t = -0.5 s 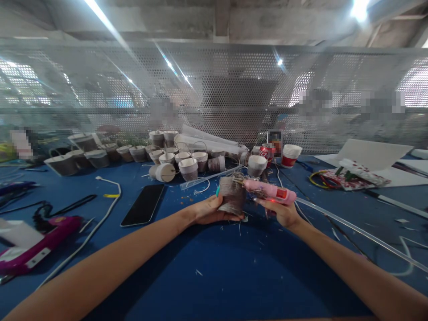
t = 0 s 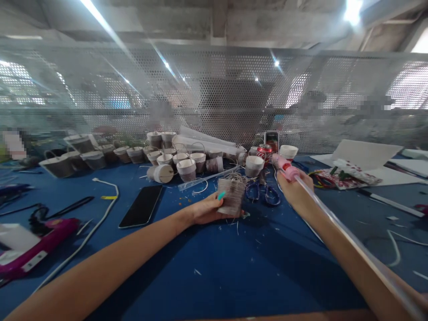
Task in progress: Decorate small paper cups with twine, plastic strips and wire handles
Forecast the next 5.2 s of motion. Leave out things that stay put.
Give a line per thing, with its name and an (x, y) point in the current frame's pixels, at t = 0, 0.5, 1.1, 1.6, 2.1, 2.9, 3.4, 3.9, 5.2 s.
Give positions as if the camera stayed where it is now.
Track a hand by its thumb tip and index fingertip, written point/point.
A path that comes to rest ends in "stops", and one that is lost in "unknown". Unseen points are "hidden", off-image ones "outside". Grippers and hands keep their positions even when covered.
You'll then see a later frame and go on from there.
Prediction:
twine-wrapped paper cup: (231, 196) (224, 189) (230, 188) (240, 191) (238, 189) (238, 193) (240, 189) (240, 189) (237, 195)
pink hot glue gun: (286, 169) (292, 180) (300, 199) stops
translucent white plastic strip: (206, 178) (206, 178) (206, 178) (206, 178) (209, 176) (220, 127) (297, 188) (305, 184) (276, 181)
left hand: (222, 198)/(238, 193) (226, 196)/(228, 184) (228, 192)/(230, 188) (236, 196)/(243, 190) (199, 184)/(198, 168) (206, 159)/(204, 161) (247, 212)/(250, 203) (235, 204)/(223, 168) (236, 203)/(232, 183)

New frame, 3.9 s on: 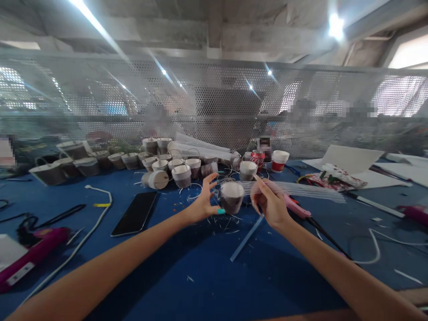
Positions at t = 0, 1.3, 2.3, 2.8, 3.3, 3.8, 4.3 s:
twine-wrapped paper cup: (231, 197) (230, 200) (232, 206) (227, 202) (231, 198) (228, 201) (228, 201)
translucent white plastic strip: (289, 189) (265, 187) (257, 190) stops
left hand: (227, 209)/(217, 174) (229, 208)/(226, 188) (230, 216)/(233, 190) (237, 223)/(234, 190) (229, 206)/(226, 206) (200, 173)/(195, 177) (231, 216)/(227, 177)
right hand: (258, 181)/(258, 192) (251, 186)/(251, 182) (250, 189)/(245, 185) (250, 189)/(243, 188) (250, 191)/(245, 189) (251, 192)/(250, 193) (251, 190)/(248, 190)

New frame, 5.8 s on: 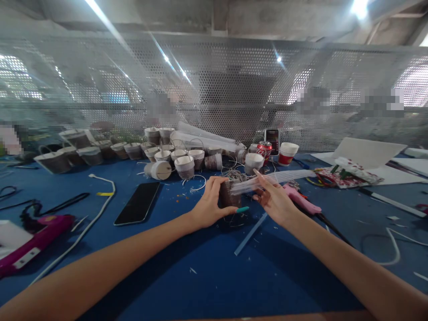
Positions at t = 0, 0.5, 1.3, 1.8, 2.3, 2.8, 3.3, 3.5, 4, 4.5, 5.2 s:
translucent white plastic strip: (272, 179) (277, 177) (280, 180) (279, 182) (279, 182) (280, 182) (277, 182) (276, 182) (278, 182) (280, 183) (277, 180)
left hand: (239, 209)/(230, 181) (238, 209)/(232, 184) (238, 207)/(233, 186) (231, 195)/(231, 185) (226, 188)/(230, 189) (225, 185)/(229, 190) (223, 186)/(230, 190) (223, 185)/(229, 191) (224, 184)/(228, 192) (224, 182)/(224, 193) (227, 183)/(224, 193)
right hand: (259, 177)/(257, 174) (258, 178)/(257, 176) (258, 177)/(253, 179) (256, 178)/(253, 181) (255, 178)/(253, 181) (256, 179)/(256, 183) (256, 180)/(256, 182) (255, 181)/(255, 183) (255, 181)/(255, 182) (254, 181)/(255, 181) (248, 185)/(252, 184)

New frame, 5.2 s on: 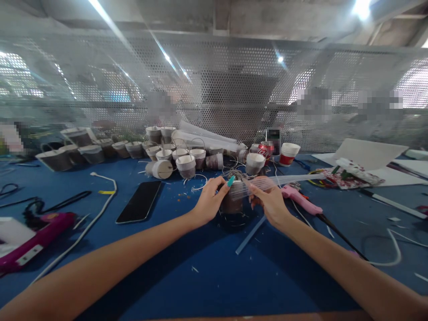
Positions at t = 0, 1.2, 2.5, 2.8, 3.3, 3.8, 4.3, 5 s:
translucent white plastic strip: (279, 180) (277, 184) (273, 186) stops
left hand: (229, 182)/(225, 192) (233, 188)/(227, 193) (234, 187)/(227, 195) (239, 193)/(228, 195) (235, 189)/(229, 196) (231, 185)/(229, 195) (230, 184)/(228, 196) (241, 190)/(230, 198)
right hand: (250, 185)/(254, 183) (246, 187)/(248, 191) (243, 189)/(245, 191) (242, 189)/(245, 191) stops

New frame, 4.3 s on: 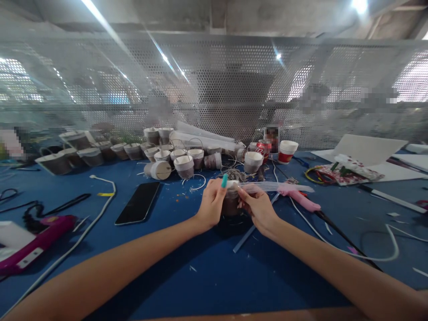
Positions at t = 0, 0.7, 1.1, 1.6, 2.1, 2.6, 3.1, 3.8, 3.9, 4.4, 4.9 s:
translucent white plastic strip: (270, 186) (269, 186) (269, 186) (271, 186) (281, 181) (286, 187) (277, 185) (266, 183) (266, 183) (266, 184) (266, 187)
left hand: (227, 183)/(225, 196) (237, 189)/(227, 197) (223, 182)/(227, 194) (233, 190)/(229, 193) (240, 206)/(226, 180) (236, 204)/(225, 181) (231, 203)/(228, 179) (230, 197)/(232, 184) (230, 197)/(233, 185) (228, 199)/(234, 185) (233, 204)/(239, 189)
right hand: (238, 189)/(240, 192) (237, 191)/(240, 192) (238, 188)/(241, 191) (247, 181)/(244, 187) (251, 178)/(252, 183) (251, 180)/(255, 181) (250, 180)/(256, 180) (251, 179)/(252, 183) (250, 179)/(251, 184) (249, 179)/(252, 188) (246, 183)/(247, 190)

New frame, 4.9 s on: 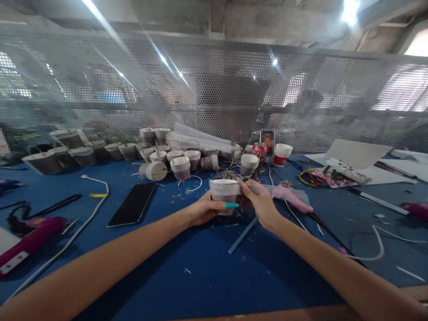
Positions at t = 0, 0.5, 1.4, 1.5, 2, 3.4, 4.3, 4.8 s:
left hand: (229, 206)/(235, 191) (226, 200)/(232, 188) (229, 198)/(226, 183) (229, 199)/(227, 184) (227, 202)/(232, 188) stops
right hand: (242, 185)/(243, 192) (243, 183)/(244, 191) (253, 179)/(252, 189) (252, 179)/(252, 189) (247, 181)/(249, 193) (243, 183)/(246, 197) stops

